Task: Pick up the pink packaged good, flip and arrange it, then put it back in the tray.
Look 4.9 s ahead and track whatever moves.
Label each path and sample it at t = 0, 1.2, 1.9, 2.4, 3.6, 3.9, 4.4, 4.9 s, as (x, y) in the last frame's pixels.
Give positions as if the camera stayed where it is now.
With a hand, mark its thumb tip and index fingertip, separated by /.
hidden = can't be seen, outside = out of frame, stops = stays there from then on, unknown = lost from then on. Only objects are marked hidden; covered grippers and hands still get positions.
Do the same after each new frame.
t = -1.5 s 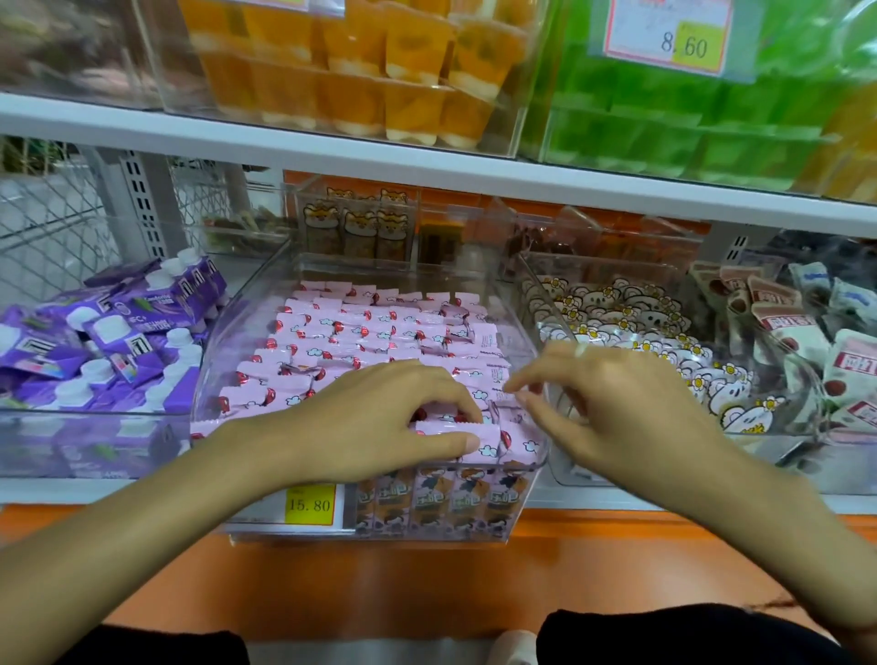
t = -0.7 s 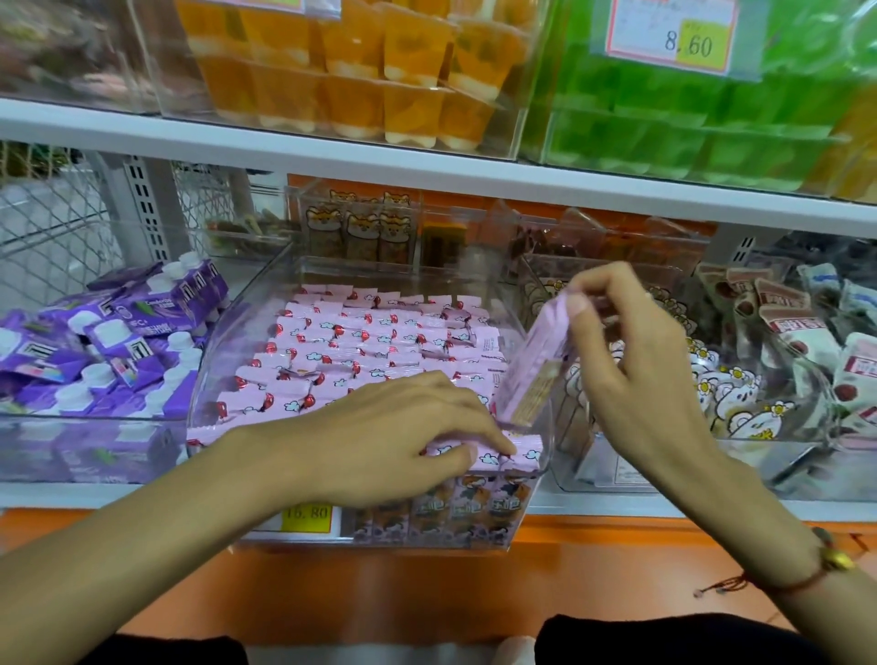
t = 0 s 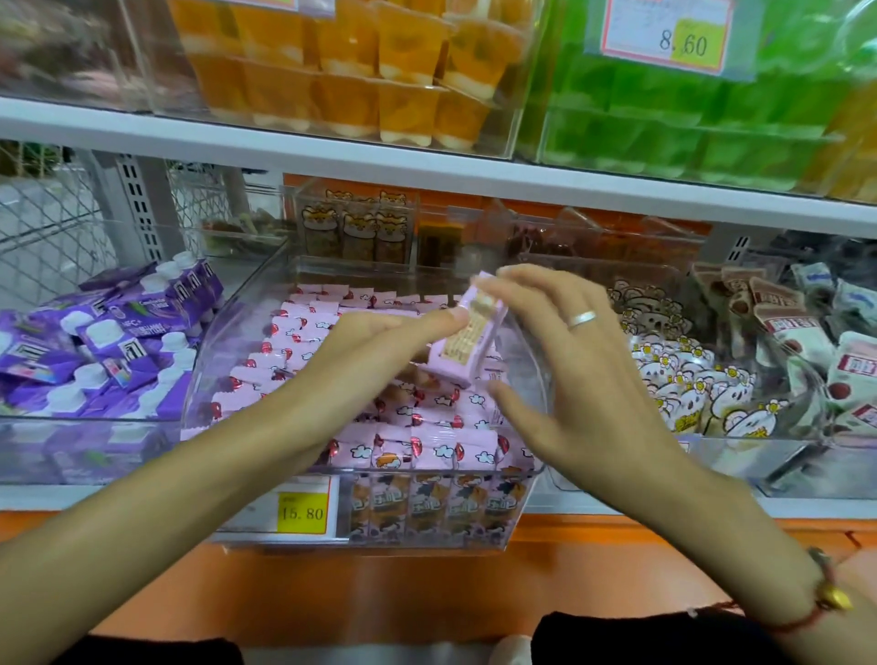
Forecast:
pink snack packet: (469, 330) (502, 419) (508, 418) (508, 418) hidden hidden hidden hidden
pink snack packet: hidden hidden (500, 377) (529, 308) (550, 309) (572, 294) (505, 348) (500, 392)
left hand: (465, 306)/(480, 342) (453, 392)/(476, 399) (473, 413)/(500, 400) (474, 414)/(500, 401) (485, 361)/(494, 355) (496, 391)/(501, 386) (466, 384)/(488, 387) (466, 395)/(481, 395)
right hand: (491, 375)/(479, 284) (501, 409)/(478, 398) (481, 398)/(476, 378) (579, 256)/(571, 257) (557, 301)/(589, 269) (582, 294)/(626, 242) (501, 357)/(505, 304) (489, 377)/(484, 359)

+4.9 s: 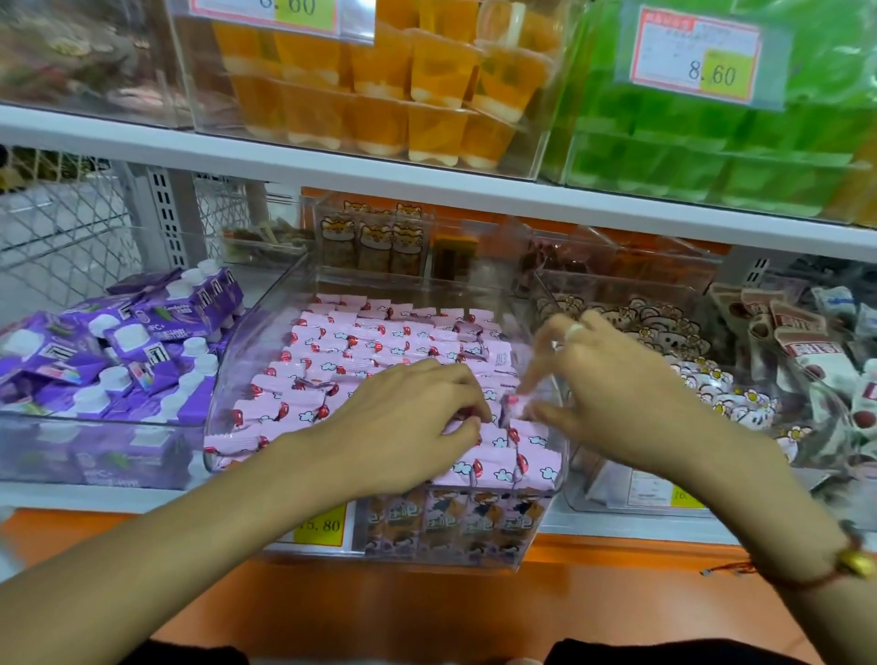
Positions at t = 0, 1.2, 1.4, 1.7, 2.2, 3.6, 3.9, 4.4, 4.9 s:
pink snack packet: hidden (512, 392) (518, 348) (511, 302) (527, 341) (512, 389) hidden hidden hidden
left hand: (484, 410)/(498, 411) (521, 369)/(515, 376) (519, 282)/(516, 292) (433, 258)/(456, 264) (518, 353)/(525, 315) (486, 382)/(501, 375) (502, 397)/(517, 391) (494, 384)/(512, 400) (508, 370)/(505, 365)
right hand: (507, 394)/(502, 375) (550, 393)/(544, 369) (555, 385)/(543, 367) (555, 343)/(571, 280) (587, 289)/(528, 338) (508, 367)/(495, 354) (535, 364)/(529, 348) (539, 363)/(533, 349) (553, 361)/(531, 351)

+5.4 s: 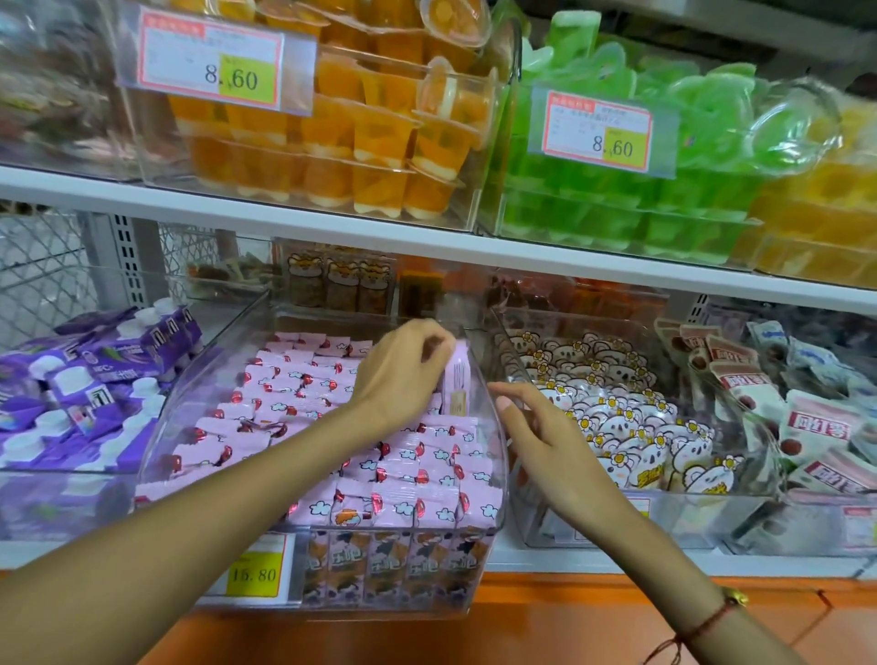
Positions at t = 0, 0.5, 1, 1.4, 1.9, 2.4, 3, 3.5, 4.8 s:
pink snack packet: (456, 380) (458, 366) (473, 356) (525, 345) (467, 374) (458, 405) hidden hidden hidden
pink snack packet: hidden hidden hidden hidden hidden hidden (453, 394) (458, 398) (477, 365)
left hand: (452, 335)/(456, 341) (401, 339)/(425, 343) (451, 349)/(463, 364) (451, 381)/(447, 360) (443, 432)/(457, 404) (440, 405)/(451, 385) (447, 368)/(456, 376) (455, 387)/(451, 394) (451, 346)/(458, 327)
right hand: (498, 398)/(477, 388) (438, 390)/(450, 336) (538, 321)/(501, 332) (543, 333)/(559, 314) (452, 371)/(470, 340) (470, 370)/(456, 353) (484, 391)/(482, 383) (484, 392)/(482, 381) (518, 329)/(490, 348)

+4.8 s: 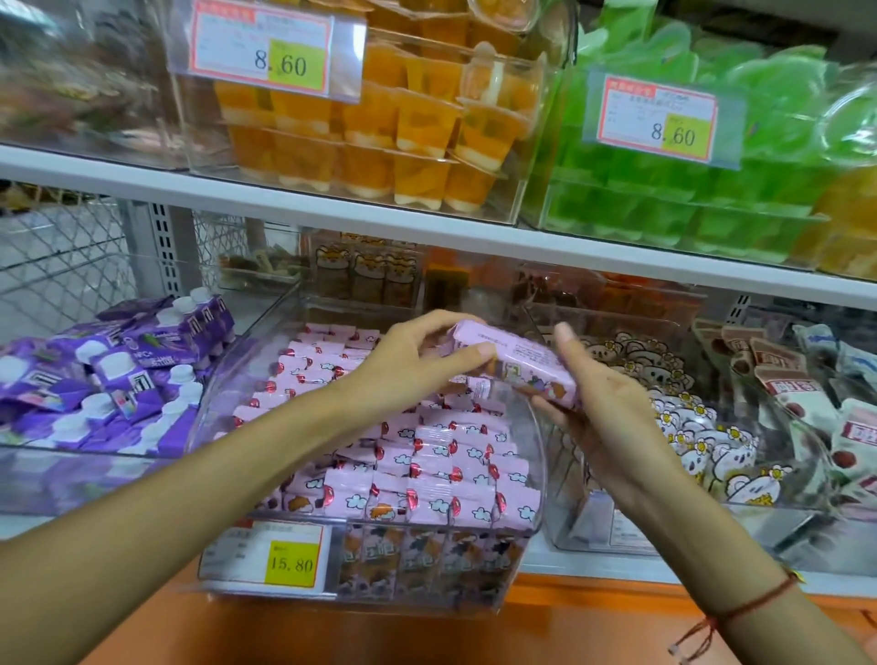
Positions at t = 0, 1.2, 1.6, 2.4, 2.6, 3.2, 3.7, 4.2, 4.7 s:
pink snack packet: (515, 362) (496, 369) (489, 386) hidden hidden hidden hidden hidden hidden
pink snack packet: hidden hidden hidden (480, 367) (480, 368) (450, 306) (497, 354) (508, 352) (512, 339)
left hand: (488, 343)/(495, 322) (454, 397)/(457, 382) (454, 392)/(460, 367) (479, 358)/(480, 354) (483, 377)/(484, 374) (400, 269)/(409, 267) (469, 330)/(471, 287) (461, 344)/(479, 337) (475, 391)/(483, 380)
right hand: (560, 326)/(528, 345) (485, 375)/(498, 344) (487, 374)/(474, 377) (520, 380)/(505, 364) (522, 382)/(505, 364) (518, 381)/(509, 361) (534, 322)/(516, 335) (565, 317)/(529, 329) (508, 344)/(538, 312)

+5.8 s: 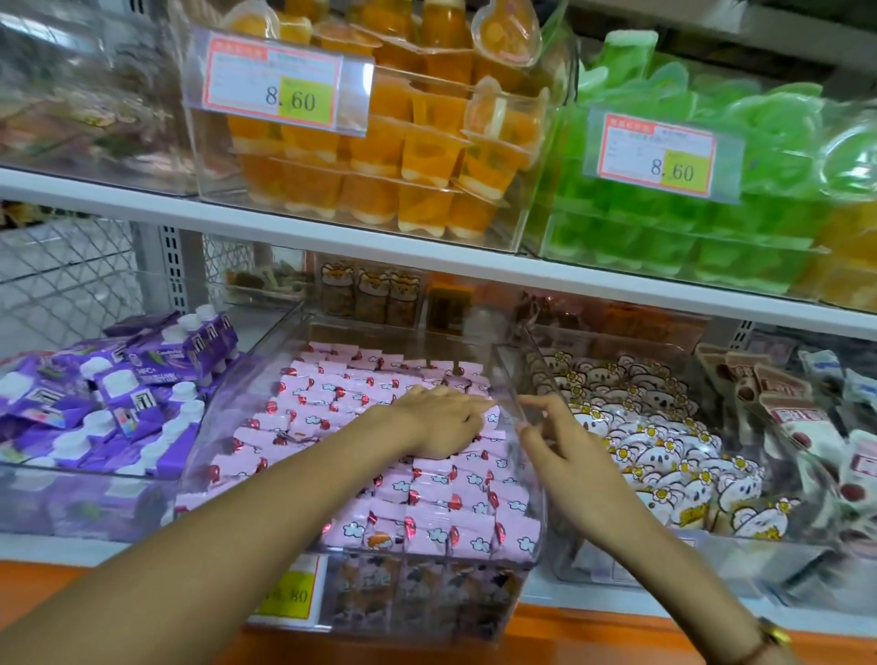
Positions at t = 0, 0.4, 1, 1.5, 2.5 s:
clear plastic tray of pink packets: (375, 473) (375, 473) (378, 486) (402, 446) (392, 439)
left hand: (482, 412)/(497, 397) (382, 344)/(385, 343) (243, 389)/(234, 386) (266, 339)/(264, 348) (284, 384)/(279, 372)
right hand: (514, 420)/(508, 404) (515, 420)/(507, 403) (508, 436)/(524, 429) (548, 396)/(540, 403) (455, 527)/(454, 459)

